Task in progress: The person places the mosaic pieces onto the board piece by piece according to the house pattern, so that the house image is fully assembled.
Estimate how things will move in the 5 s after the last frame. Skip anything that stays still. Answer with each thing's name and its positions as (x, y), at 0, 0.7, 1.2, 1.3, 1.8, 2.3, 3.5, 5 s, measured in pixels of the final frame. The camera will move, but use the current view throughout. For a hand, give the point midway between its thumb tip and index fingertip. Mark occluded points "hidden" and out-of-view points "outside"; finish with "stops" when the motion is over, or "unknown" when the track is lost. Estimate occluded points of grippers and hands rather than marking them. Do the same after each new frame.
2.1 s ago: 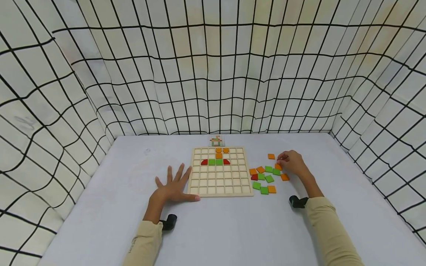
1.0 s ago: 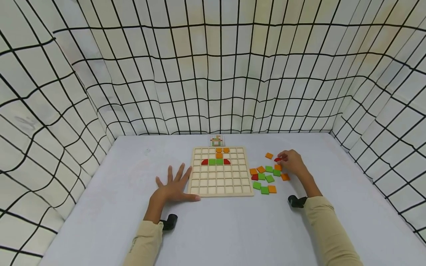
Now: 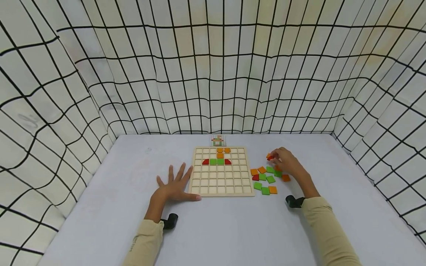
red quarter-circle tile: (271, 157) (245, 161) (227, 166) (223, 166) (208, 167) (199, 167) stops
right hand: (262, 158) (237, 162) (218, 165) (215, 166) (199, 167) (191, 166) (190, 168) (195, 164)

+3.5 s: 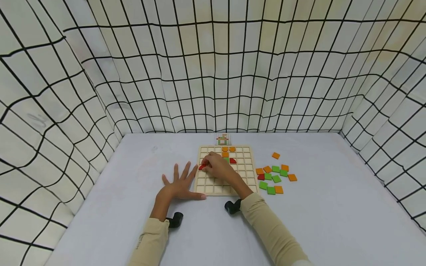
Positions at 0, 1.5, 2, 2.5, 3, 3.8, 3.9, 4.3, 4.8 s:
right hand: (194, 167) (200, 163) (216, 159) (239, 161) (250, 169) stops

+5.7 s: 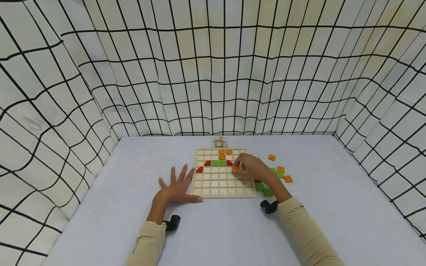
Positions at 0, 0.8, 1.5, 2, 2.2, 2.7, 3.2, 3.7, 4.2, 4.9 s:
orange square tile: (235, 169) (212, 169) (207, 169) stops
right hand: (226, 170) (203, 169) (199, 169) (198, 169) (198, 169) (198, 169) (198, 169) (201, 167) (219, 159) (256, 152)

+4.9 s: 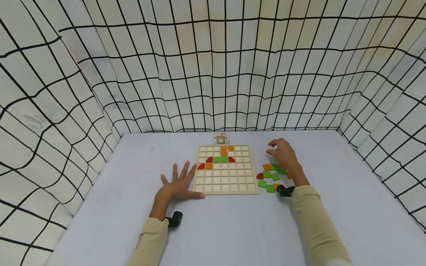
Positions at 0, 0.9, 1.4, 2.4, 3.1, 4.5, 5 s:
orange square tile: hidden (276, 154) (276, 155) (276, 155) (267, 153) (226, 163) (219, 165)
right hand: (259, 148) (267, 154) (268, 155) (268, 156) (258, 153) (218, 163) (211, 166)

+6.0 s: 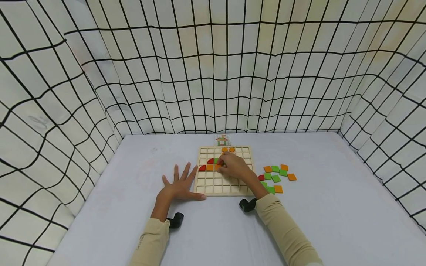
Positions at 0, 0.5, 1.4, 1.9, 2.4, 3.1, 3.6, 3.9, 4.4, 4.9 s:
right hand: (210, 168) (209, 168) (218, 165) (231, 162) (245, 163) (258, 167) (259, 168) (259, 169) (260, 169) (257, 166)

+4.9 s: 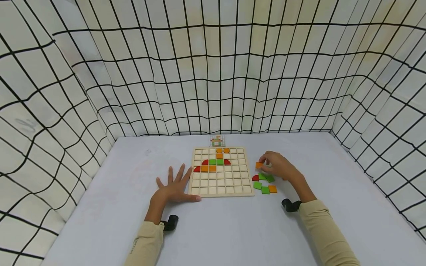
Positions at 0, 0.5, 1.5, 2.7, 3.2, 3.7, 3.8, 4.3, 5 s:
orange square tile: (259, 166) (249, 164) (227, 167) (220, 168) stops
right hand: (251, 166) (241, 165) (218, 167) (212, 168) (212, 168) (212, 169) (212, 169) (213, 168) (234, 162)

